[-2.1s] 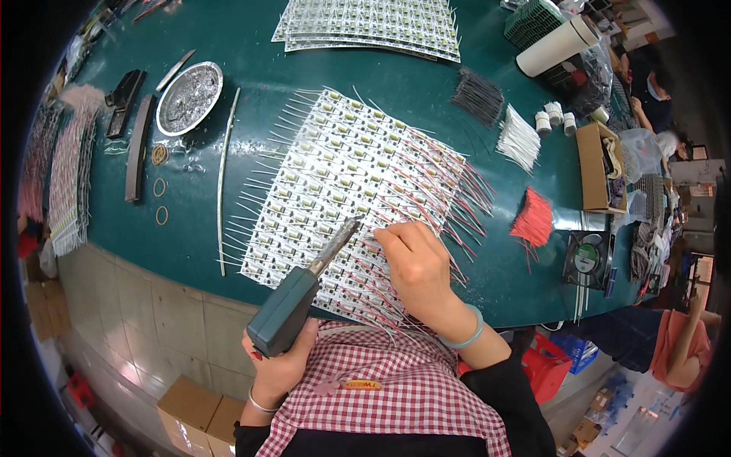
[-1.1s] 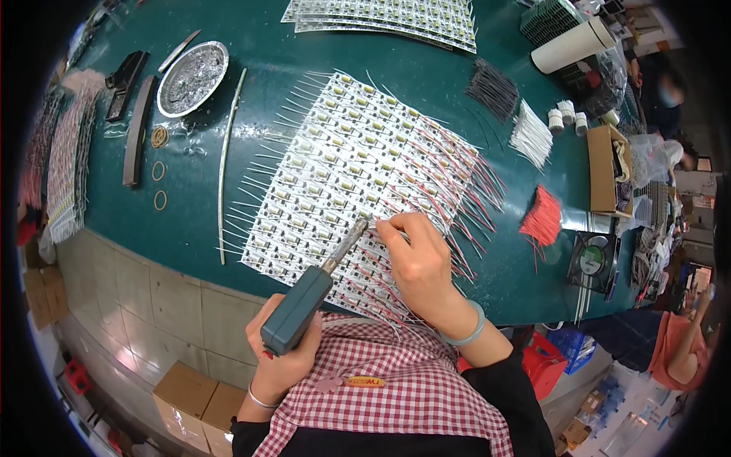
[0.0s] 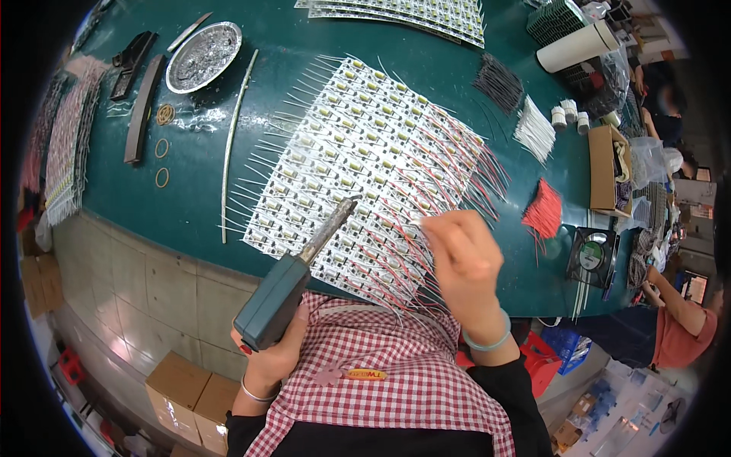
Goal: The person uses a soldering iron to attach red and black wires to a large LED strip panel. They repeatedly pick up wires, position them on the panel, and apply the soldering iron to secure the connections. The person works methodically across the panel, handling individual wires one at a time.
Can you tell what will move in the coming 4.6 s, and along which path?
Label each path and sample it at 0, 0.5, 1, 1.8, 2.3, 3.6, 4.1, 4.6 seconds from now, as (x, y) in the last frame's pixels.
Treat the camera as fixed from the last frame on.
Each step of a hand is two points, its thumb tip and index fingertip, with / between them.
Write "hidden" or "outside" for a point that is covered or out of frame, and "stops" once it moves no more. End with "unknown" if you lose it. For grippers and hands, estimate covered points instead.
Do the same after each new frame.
dark green soldering gun: (276, 297) (289, 301) (299, 301) (284, 303) (279, 310) (286, 320) (285, 319) (276, 325)
small bunch of red wires: (420, 222) (382, 218) (381, 217) (408, 238) (375, 232) (374, 232) (380, 239) (369, 249)
left hand: (302, 312)/(292, 297) (308, 315)/(300, 301) (312, 314)/(306, 303) (305, 316)/(297, 301) (304, 323)/(293, 305) (303, 329)/(297, 318) (302, 329)/(295, 315) (296, 334)/(287, 318)
right hand: (434, 234)/(430, 224) (390, 237)/(386, 221) (391, 239)/(385, 219) (421, 258)/(413, 243) (384, 248)/(376, 236) (381, 249)/(375, 235) (391, 255)/(385, 243) (379, 262)/(374, 254)

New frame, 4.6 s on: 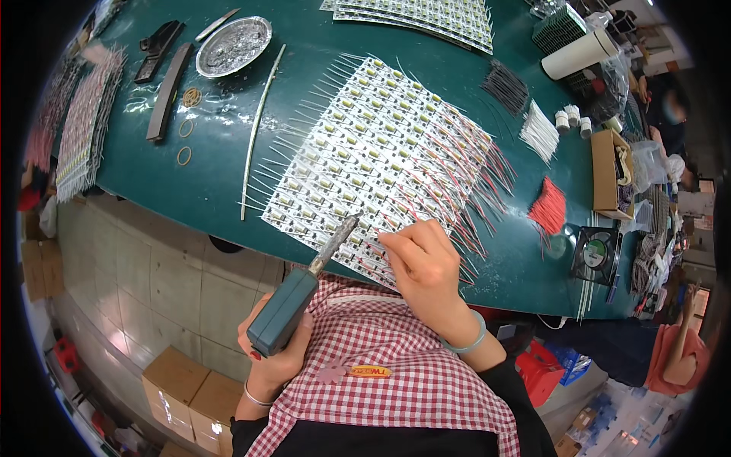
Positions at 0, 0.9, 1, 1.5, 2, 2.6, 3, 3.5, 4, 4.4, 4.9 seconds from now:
dark green soldering gun: (286, 308) (289, 315) (285, 315) (280, 312) (279, 319) (293, 322) (285, 324) (279, 324) (273, 331) (284, 328) (286, 327)
small bunch of red wires: (382, 234) (379, 233) (378, 233) (414, 255) (372, 249) (372, 246) (372, 244) (385, 254) (365, 259) stops
left hand: (305, 319)/(297, 301) (306, 322)/(300, 313) (305, 324)/(298, 312) (302, 322)/(294, 306) (296, 331)/(287, 316) (305, 327)/(299, 320) (301, 334)/(296, 326) (299, 335)/(290, 321) (293, 340)/(283, 328) (298, 341)/(291, 330) (299, 338)/(292, 328)
right hand: (391, 248)/(387, 238) (388, 247)/(380, 236) (388, 247)/(380, 236) (427, 264)/(421, 255) (379, 260)/(375, 255) (380, 258)/(374, 251) (379, 257)/(374, 251) (395, 267)/(389, 263) (372, 267)/(370, 264) (373, 266)/(365, 260) (371, 267)/(365, 261)

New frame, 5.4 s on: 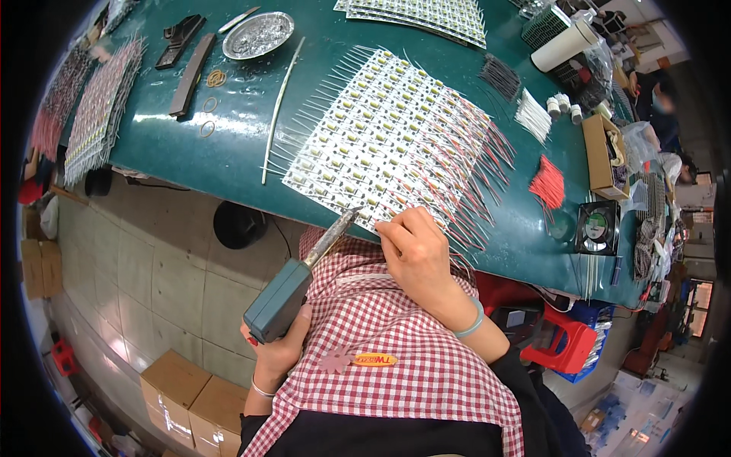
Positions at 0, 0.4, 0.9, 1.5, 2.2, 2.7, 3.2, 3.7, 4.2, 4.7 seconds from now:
dark green soldering gun: (281, 297) (276, 287) (267, 263) (255, 244) (234, 247) (205, 131) (242, 71) (284, 23) (293, 26) (278, 46)
small bunch of red wires: (380, 223) (443, 252) (524, 167) hidden hidden hidden hidden hidden hidden hidden
left hand: (304, 307)/(296, 296) (299, 300)/(287, 281) (293, 283)/(277, 263) (290, 259)/(272, 238) (275, 260)/(251, 232) (244, 152)/(223, 122) unknown
right hand: (384, 234)/(383, 229) (451, 256)/(451, 253) (526, 172)/(527, 169) (393, 242)/(391, 217) (397, 262)/(393, 238) (478, 262)/(475, 248) (487, 114)/(491, 110) (491, 99)/(491, 95) (494, 101)/(491, 91) (503, 101)/(495, 89)

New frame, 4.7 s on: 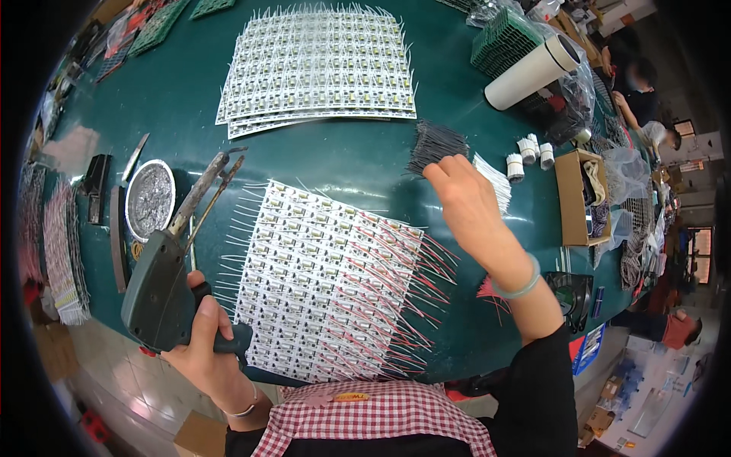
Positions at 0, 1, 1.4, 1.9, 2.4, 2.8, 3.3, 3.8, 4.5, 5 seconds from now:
dark green soldering gun: (161, 288) (249, 301) (260, 302) (290, 301) (305, 301) (310, 302) (303, 311) (315, 307) (158, 303) (214, 306)
small bunch of black wires: (427, 170) (374, 225) (374, 225) (378, 225) (377, 223) (376, 224) (378, 225) (377, 224) (378, 224) (407, 245)
left hand: (206, 299)/(174, 267) (280, 320)/(258, 293) (289, 321)/(265, 291) (312, 319)/(302, 308) (317, 316)/(308, 305) (319, 317)/(308, 312) (313, 325)/(307, 315) (319, 323)/(310, 311) (192, 310)/(174, 292) (250, 316)/(226, 293)
right hand: (444, 191)/(432, 180) (375, 243)/(365, 221) (380, 244)/(366, 221) (379, 242)/(370, 220) (378, 243)/(369, 218) (377, 242)/(368, 219) (376, 241)/(368, 220) (377, 240)/(369, 220) (380, 241)/(371, 222) (420, 253)/(407, 241)

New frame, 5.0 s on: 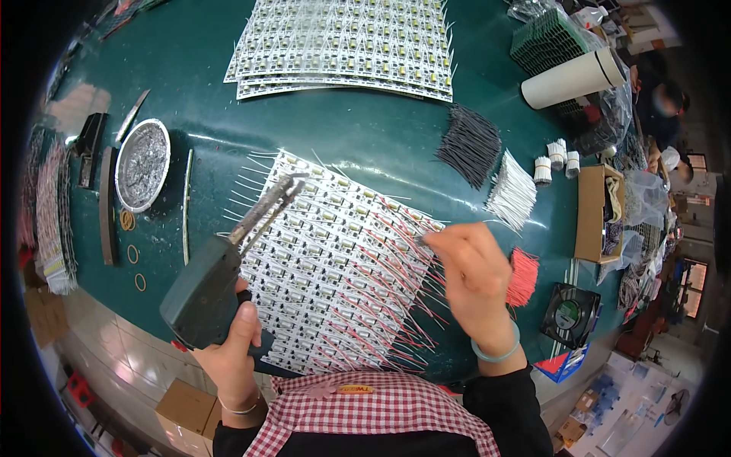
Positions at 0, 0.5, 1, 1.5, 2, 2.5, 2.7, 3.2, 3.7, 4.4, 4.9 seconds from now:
dark green soldering gun: (206, 290) (244, 299) (268, 303) (292, 303) (298, 306) (312, 309) (308, 311) (312, 312) (125, 304) (202, 293) (234, 305)
small bunch of black wires: (429, 240) (387, 229) (391, 226) (393, 227) (393, 227) (392, 227) (392, 226) (393, 226) (391, 226) (399, 244) (383, 242)
left hand: (246, 305)/(220, 275) (273, 321)/(252, 288) (300, 323)/(284, 305) (312, 319)/(300, 306) (314, 320)/(305, 315) (321, 323)/(310, 318) (318, 325)/(307, 320) (321, 326)/(309, 319) (168, 298)/(143, 282) (242, 304)/(216, 277) (262, 321)/(244, 295)
right hand: (441, 250)/(431, 236) (389, 247)/(377, 224) (393, 245)/(383, 222) (392, 245)/(382, 220) (390, 244)/(383, 220) (390, 245)/(383, 221) (390, 245)/(383, 221) (390, 245)/(382, 220) (389, 245)/(382, 221) (410, 263)/(399, 242) (384, 262)/(374, 238)

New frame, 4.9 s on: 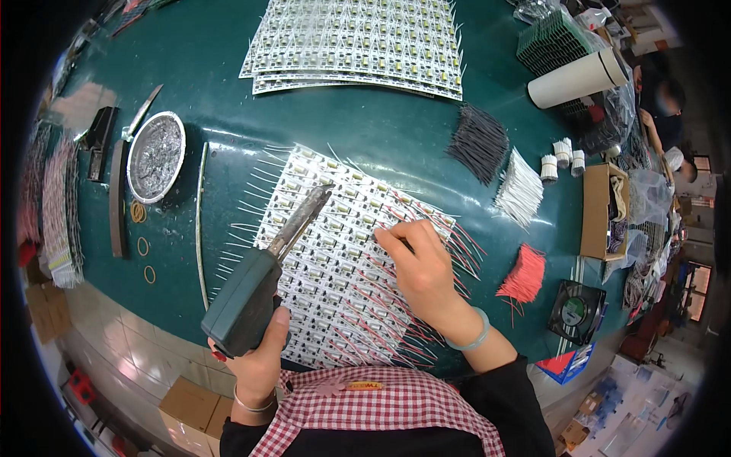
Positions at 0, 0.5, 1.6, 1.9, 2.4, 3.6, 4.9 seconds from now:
dark green soldering gun: (246, 297) (258, 306) (312, 311) (319, 316) (298, 321) (295, 328) (302, 329)
small bunch of black wires: (394, 235) (398, 236) (397, 236) (395, 236) (396, 236) (391, 251) (391, 251)
left hand: (274, 313)/(255, 287) (286, 322)/(268, 297) (320, 327)/(312, 320) (325, 329)/(316, 323) (314, 332)/(309, 320) (314, 341)/(306, 329) (313, 341)/(307, 333)
right hand: (395, 255)/(386, 232) (395, 251)/(388, 233) (394, 250)/(387, 232) (393, 250)/(387, 231) (393, 249)/(387, 231) (388, 263)/(380, 246) (387, 265)/(378, 247)

